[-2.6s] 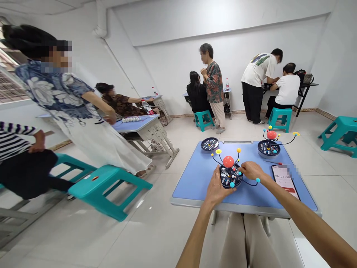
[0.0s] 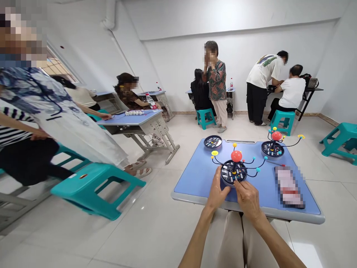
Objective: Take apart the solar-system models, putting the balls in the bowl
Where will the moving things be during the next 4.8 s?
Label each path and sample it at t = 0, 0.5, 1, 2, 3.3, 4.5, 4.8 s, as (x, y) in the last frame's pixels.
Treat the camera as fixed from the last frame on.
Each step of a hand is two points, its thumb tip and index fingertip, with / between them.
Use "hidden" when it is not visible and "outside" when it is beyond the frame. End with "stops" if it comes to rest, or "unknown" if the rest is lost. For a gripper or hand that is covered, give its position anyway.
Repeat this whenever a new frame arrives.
black solar-system model base with wire arms: (234, 173) (225, 167) (202, 175) (208, 176) (229, 165) stops
clear plastic bowl: hidden hidden (234, 175) (239, 178) (202, 178) (197, 174) (197, 174)
red sun half-shell: (237, 155) (226, 148) (202, 156) (205, 161) (229, 151) stops
red sun half-shell: (237, 159) (226, 153) (202, 161) (205, 166) (229, 155) stops
yellow ringed planet ball: (214, 153) (203, 149) (179, 160) (186, 165) (210, 153) stops
yellow planet ball: (234, 145) (225, 139) (200, 148) (205, 151) (229, 142) stops
teal planet ball: (258, 169) (249, 163) (221, 166) (226, 163) (248, 158) stops
small blue planet ball: (266, 158) (257, 149) (229, 154) (229, 152) (250, 147) stops
small orange planet ball: (213, 157) (200, 154) (177, 165) (184, 171) (209, 157) stops
small teal planet ball: hidden (245, 152) (219, 156) hidden (243, 152) stops
left hand: (228, 186)/(221, 166) (217, 173)/(211, 162) (195, 181)/(190, 171) (211, 184)/(199, 174) (176, 191)/(180, 181) (221, 183)/(223, 175) (230, 160)/(229, 156)
right hand: (238, 185)/(232, 181) (230, 179)/(225, 179) (207, 184)/(205, 189) (251, 187)/(246, 195) (208, 189)/(205, 195) (227, 151)/(227, 149) (227, 156)/(227, 152)

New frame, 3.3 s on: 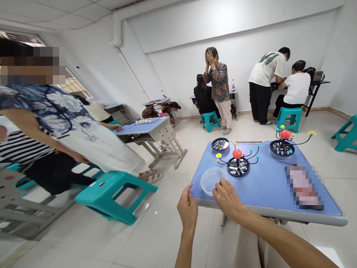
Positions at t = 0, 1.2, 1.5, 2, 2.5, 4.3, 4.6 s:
red sun half-shell: (237, 152) (236, 152) (235, 152) (235, 153) (238, 145) (207, 178) (208, 178)
red sun half-shell: (237, 156) (236, 155) (235, 156) (235, 156) (237, 150) (206, 182) (208, 181)
left hand: (189, 194)/(192, 184) (232, 185)/(234, 177) (239, 161)/(237, 157) (238, 161)/(241, 162) (239, 159)/(234, 152) (204, 182)/(209, 177) (205, 184)/(212, 180)
right hand: (219, 192)/(217, 197) (235, 152)/(235, 150) (236, 157)/(236, 153) (238, 156)/(235, 155) (233, 148)/(234, 148) (212, 178)/(210, 176) (214, 175)/(212, 174)

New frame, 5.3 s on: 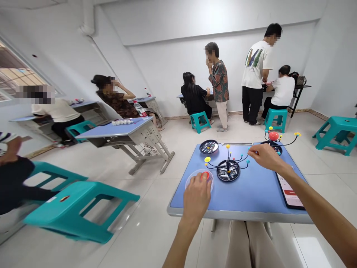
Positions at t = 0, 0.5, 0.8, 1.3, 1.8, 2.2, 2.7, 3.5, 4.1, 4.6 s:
left hand: (209, 180)/(209, 175) (247, 169)/(249, 165) (246, 170)/(250, 173) (245, 170)/(249, 171) (237, 188)/(241, 175) (218, 176)/(220, 168) (227, 150)/(229, 146) (230, 148)/(229, 150) (223, 150)/(224, 150) (185, 173)/(189, 173)
right hand: (250, 152)/(250, 158) (248, 163)/(246, 168) (249, 165)/(247, 170) (247, 153)/(241, 155) (212, 182)/(210, 186) (216, 149)/(214, 153) (227, 144)/(230, 146) (227, 147)/(226, 148) (213, 146)/(213, 149) (206, 184)/(204, 186)

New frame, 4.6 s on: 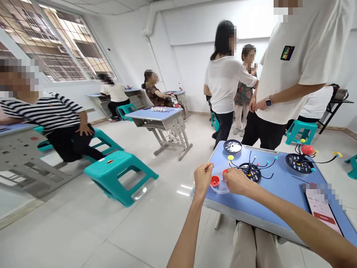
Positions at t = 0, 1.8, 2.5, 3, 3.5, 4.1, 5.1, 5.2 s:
yellow ringed planet ball: (230, 157) (230, 156) (229, 155) (229, 156) (226, 154) (223, 180) (224, 184) (224, 184)
left hand: (211, 165)/(215, 166) (230, 159)/(229, 161) stops
right hand: (229, 181)/(226, 182) (228, 160)/(230, 157) (230, 160)/(230, 159) (230, 160)/(232, 157) (228, 158)/(227, 156) (224, 183)/(226, 181) (277, 158)/(276, 161) (277, 159)/(276, 162)

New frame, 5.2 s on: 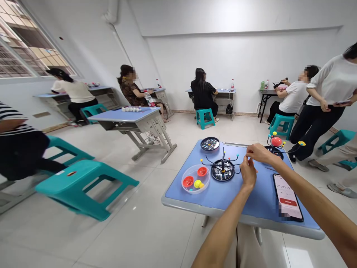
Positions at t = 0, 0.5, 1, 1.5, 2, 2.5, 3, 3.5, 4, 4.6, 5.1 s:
small teal planet ball: (238, 156) (238, 156) (238, 156) (238, 156) (238, 156) (238, 156) (238, 156) (238, 156) (236, 157) (220, 163) (205, 170)
left hand: (251, 158)/(252, 157) (249, 157)/(254, 161) (256, 181)/(258, 175) (195, 182)/(200, 181) (201, 165)/(205, 169) (201, 166)/(205, 168) (201, 166)/(205, 168) (194, 161)/(198, 161) (236, 162)/(238, 158) (236, 161)/(239, 168) (208, 176)/(213, 174)
right hand: (249, 154)/(248, 157) (248, 151)/(243, 152) (208, 174)/(208, 178) (201, 160)/(204, 163) (203, 163)/(206, 166) (205, 165)/(206, 167) (204, 165)/(204, 169) (206, 174)/(206, 177) (237, 156)/(239, 157) (239, 156)/(233, 157) (210, 170)/(207, 172)

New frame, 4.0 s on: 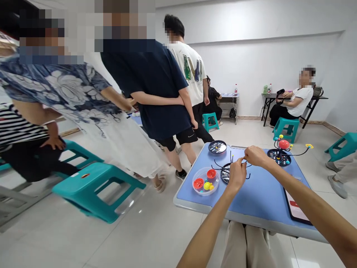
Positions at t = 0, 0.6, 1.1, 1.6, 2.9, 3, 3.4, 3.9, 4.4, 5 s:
small teal planet ball: (244, 159) (230, 164) (216, 171) hidden hidden hidden hidden hidden hidden hidden
tiny red planet ball: hidden hidden hidden hidden (236, 163) (236, 163) (246, 175) (261, 194) (252, 186) (240, 175)
left hand: (245, 163)/(247, 160) (245, 163)/(248, 169) (219, 177)/(223, 175) (218, 176)/(221, 173) (235, 165)/(238, 164) (235, 165)/(238, 163) (235, 166)/(237, 163) (234, 166)/(232, 159) (242, 191)/(245, 192) (225, 188)/(226, 184)
right hand: (246, 157)/(247, 159) (248, 158)/(242, 159) (221, 171)/(218, 173) (226, 158)/(226, 162) (240, 160)/(239, 162) (241, 161)/(238, 163) (239, 160)/(237, 162) (257, 168)/(258, 168) (256, 188)/(258, 192) (241, 174)/(240, 181)

